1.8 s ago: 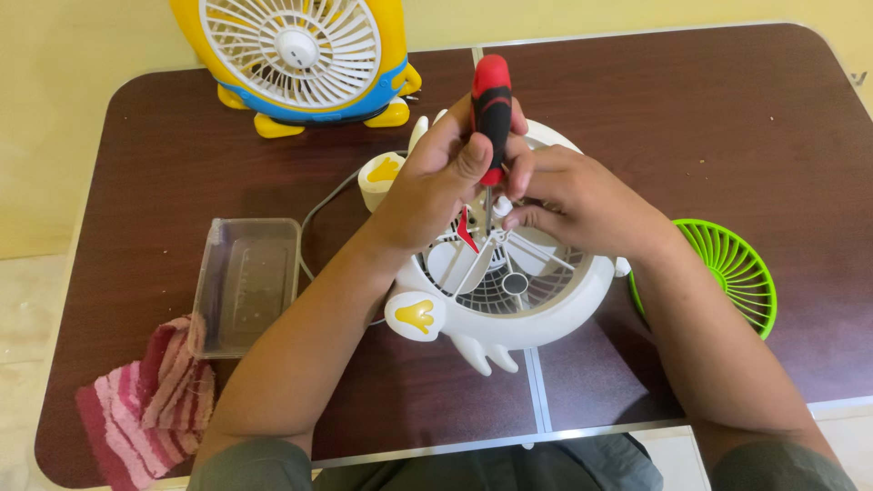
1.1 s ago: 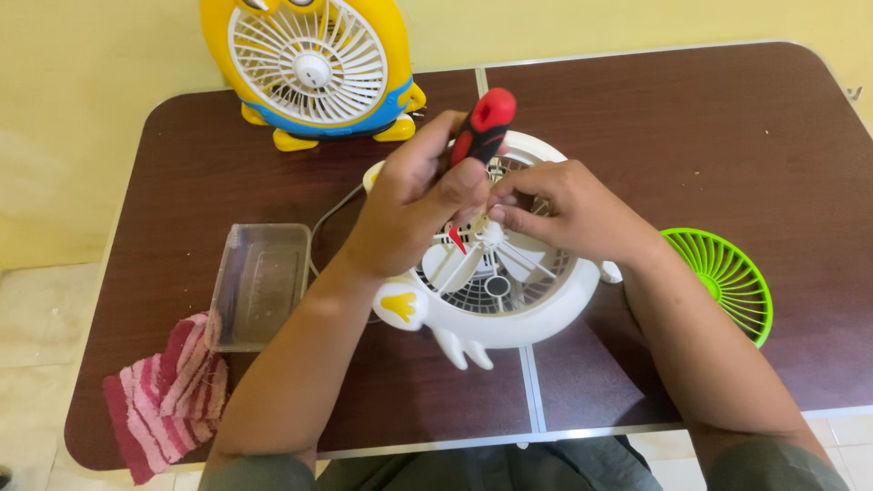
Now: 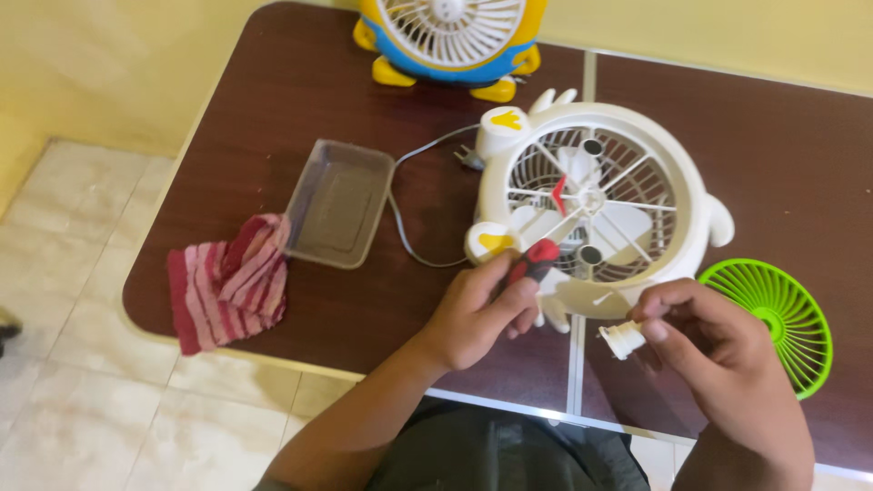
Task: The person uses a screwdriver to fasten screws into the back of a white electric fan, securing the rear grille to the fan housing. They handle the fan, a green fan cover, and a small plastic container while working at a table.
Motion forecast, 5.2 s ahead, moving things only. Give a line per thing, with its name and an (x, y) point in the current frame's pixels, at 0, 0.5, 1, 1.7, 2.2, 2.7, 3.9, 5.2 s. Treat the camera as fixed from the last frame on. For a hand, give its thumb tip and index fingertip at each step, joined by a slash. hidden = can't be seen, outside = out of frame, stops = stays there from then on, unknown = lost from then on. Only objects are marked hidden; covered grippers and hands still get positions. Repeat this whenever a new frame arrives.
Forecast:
red and black screwdriver: (529, 269) (343, 276) (266, 242) (304, 158) (317, 177) (324, 173) (328, 174) (356, 219)
small white plastic hub piece: (622, 338) (462, 362) (347, 231) (362, 179) (372, 184) (371, 188) (375, 192) (388, 241)
left hand: (529, 284)/(533, 292) (337, 297)/(364, 281) (252, 246)/(287, 243) (294, 178)/(286, 162) (314, 192)/(305, 161) (319, 192)/(308, 161) (316, 199)/(307, 165) (351, 239)/(347, 216)
right hand: (652, 328)/(646, 316) (485, 369)/(482, 348) (362, 234)/(347, 217) (358, 197)/(363, 173) (368, 200)/(373, 175) (366, 200)/(371, 179) (366, 205)/(370, 182) (385, 242)/(384, 247)

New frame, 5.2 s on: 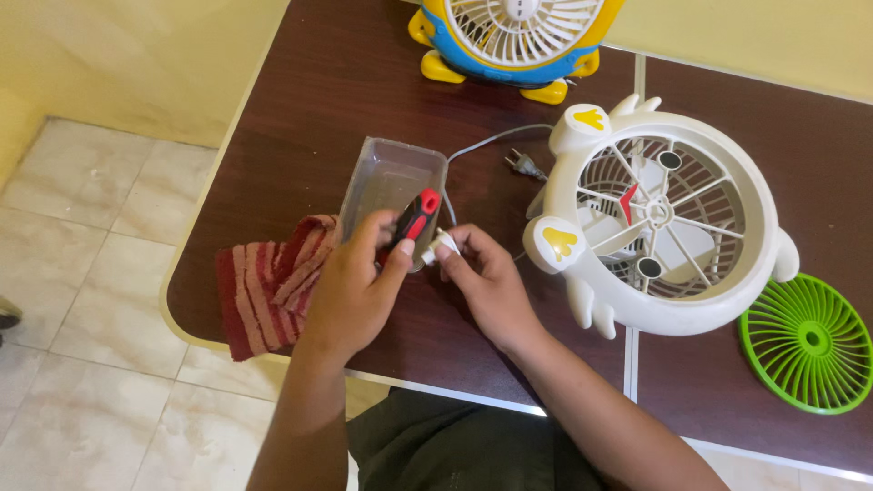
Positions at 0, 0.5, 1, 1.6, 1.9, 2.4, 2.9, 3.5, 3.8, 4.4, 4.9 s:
red and black screwdriver: (413, 225) (463, 278) (577, 345) (778, 415) (814, 413) (788, 334) (804, 321) (804, 304) (819, 305) (797, 328) (770, 296)
small white plastic hub piece: (441, 248) (486, 290) (604, 351) (768, 381) (820, 382) outside (864, 339) stops
left hand: (409, 247)/(402, 221) (475, 308)/(465, 257) (600, 372)/(600, 339) (794, 446)/(792, 381) (823, 445)/(825, 383) (791, 352)/(783, 331) (812, 335)/(808, 314) (795, 322)/(811, 279) (793, 319)/(811, 282) (773, 343)/(788, 318) (747, 319)/(755, 278)
right hand: (439, 250)/(436, 255) (499, 301)/(474, 293) (618, 372)/(616, 327) (777, 412)/(768, 363) (821, 412)/(840, 365) outside (864, 349)/outside outside outside outside outside

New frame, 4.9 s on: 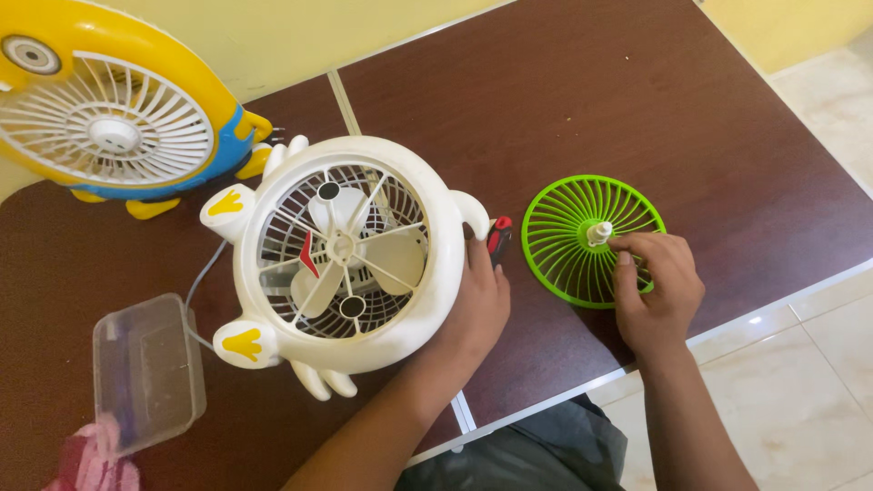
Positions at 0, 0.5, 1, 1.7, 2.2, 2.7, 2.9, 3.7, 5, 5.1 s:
red and black screwdriver: (498, 240) (514, 234) (540, 281) (399, 381) (181, 298) (211, 281) (182, 281) (217, 348) (223, 277) (234, 259)
white duck-shaped electric fan: (346, 254) (346, 254) (346, 254) (346, 254) (346, 254) (359, 263) (356, 266) (355, 262) (365, 262) (366, 255)
left hand: (498, 270)/(473, 234) (514, 258)/(501, 231) (541, 307)/(531, 266) (399, 416)/(421, 377) (210, 301)/(191, 308) (240, 285)/(244, 276) (208, 273)/(220, 269) (247, 350)/(230, 332) (252, 269)/(229, 250) (263, 259)/(265, 259)
right hand: (624, 251)/(617, 241) (619, 251)/(610, 242) (572, 286)/(576, 281) (540, 292)/(535, 271) (488, 211)/(475, 191) (456, 210)/(459, 195) (456, 237)/(466, 179) (511, 221)/(495, 189) (469, 248)/(464, 215) (462, 234)/(454, 211)

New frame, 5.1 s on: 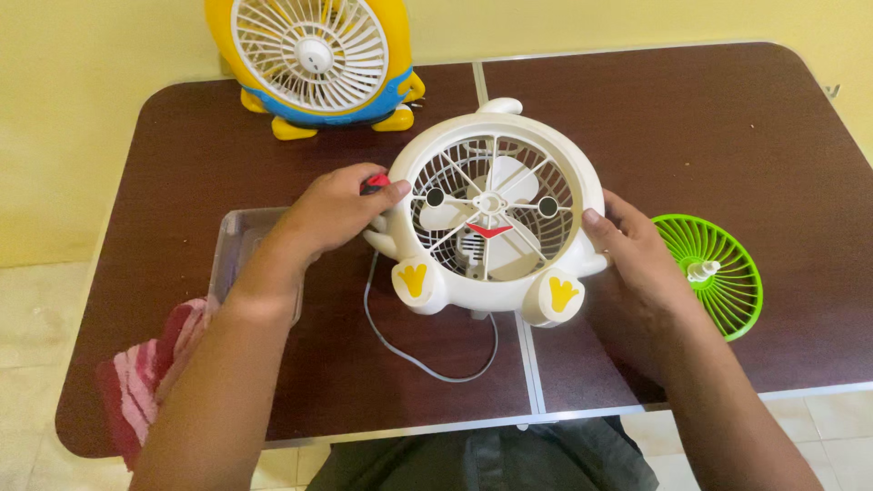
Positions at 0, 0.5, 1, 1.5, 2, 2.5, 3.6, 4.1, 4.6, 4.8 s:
red and black screwdriver: (374, 183) (352, 175) (454, 329) (415, 247) (371, 151) (362, 180) (366, 288) (382, 284) (368, 271) (414, 252)
white duck-shaped electric fan: (491, 211) (525, 186) (592, 133) (591, 155) (541, 180) (506, 160) (471, 224) (468, 214) stops
left hand: (403, 189)/(393, 192) (383, 165)/(396, 170) (451, 341)/(449, 325) (458, 170)/(452, 156) (424, 143)/(427, 141) (411, 201)/(385, 140) (403, 291)/(381, 233) (415, 284)/(388, 230) (383, 279)/(394, 241) (426, 279)/(428, 235)
right hand: (587, 215)/(572, 198) (612, 189)/(594, 180) (706, 145)/(679, 156) (699, 168)/(680, 165) (633, 198)/(642, 167) (585, 214)/(623, 137) (555, 253)/(556, 224) (553, 259)/(554, 221) (577, 244)/(573, 214) (565, 227)/(557, 212)

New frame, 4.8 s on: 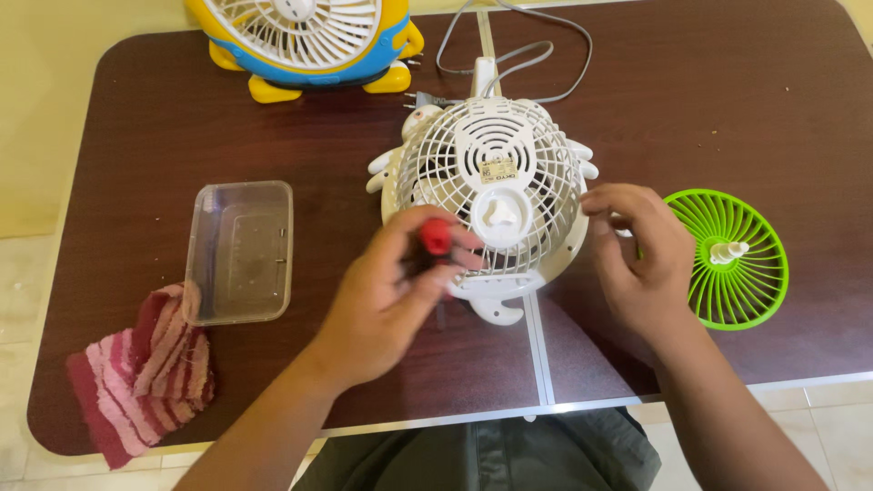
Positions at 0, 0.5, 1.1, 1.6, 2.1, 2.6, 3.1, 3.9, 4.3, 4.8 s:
red and black screwdriver: (430, 247) (497, 276) (522, 289) (529, 304) (529, 284) stops
left hand: (443, 278)/(445, 227) (520, 316)/(515, 254) (513, 316)/(536, 263) (525, 336)/(518, 289) (512, 314)/(530, 284) (511, 320)/(534, 289) (519, 317)/(517, 291) (512, 308)/(528, 270) (522, 332)/(537, 271) (523, 324)/(537, 272)
right hand: (599, 216)/(592, 200) (563, 244)/(550, 213) (526, 307)/(527, 263) (556, 357)/(518, 292) (542, 300)/(512, 278) (537, 309)/(517, 278) (537, 306)/(532, 263) (533, 301)/(519, 266) stops

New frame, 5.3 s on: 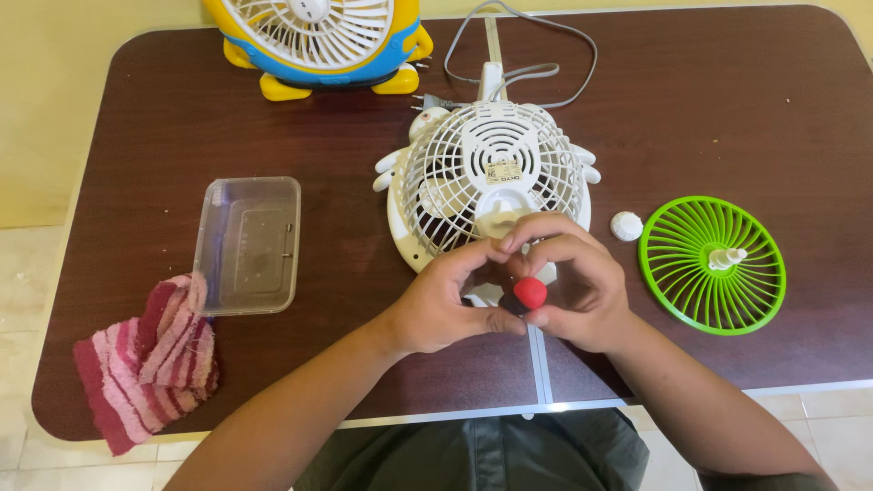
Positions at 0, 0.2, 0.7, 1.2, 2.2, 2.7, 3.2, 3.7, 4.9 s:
left hand: (519, 333)/(529, 271) (514, 323)/(534, 283) (512, 322)/(536, 281) (514, 319)/(534, 268) (519, 323)/(540, 284) (523, 312)/(521, 284) (523, 318)/(536, 267) (514, 316)/(529, 281) (506, 317)/(532, 286)
right hand: (530, 322)/(525, 271) (542, 305)/(521, 270) (532, 302)/(517, 269) (531, 301)/(524, 260) (529, 309)/(521, 270) (536, 298)/(533, 252) (525, 305)/(518, 268) stops

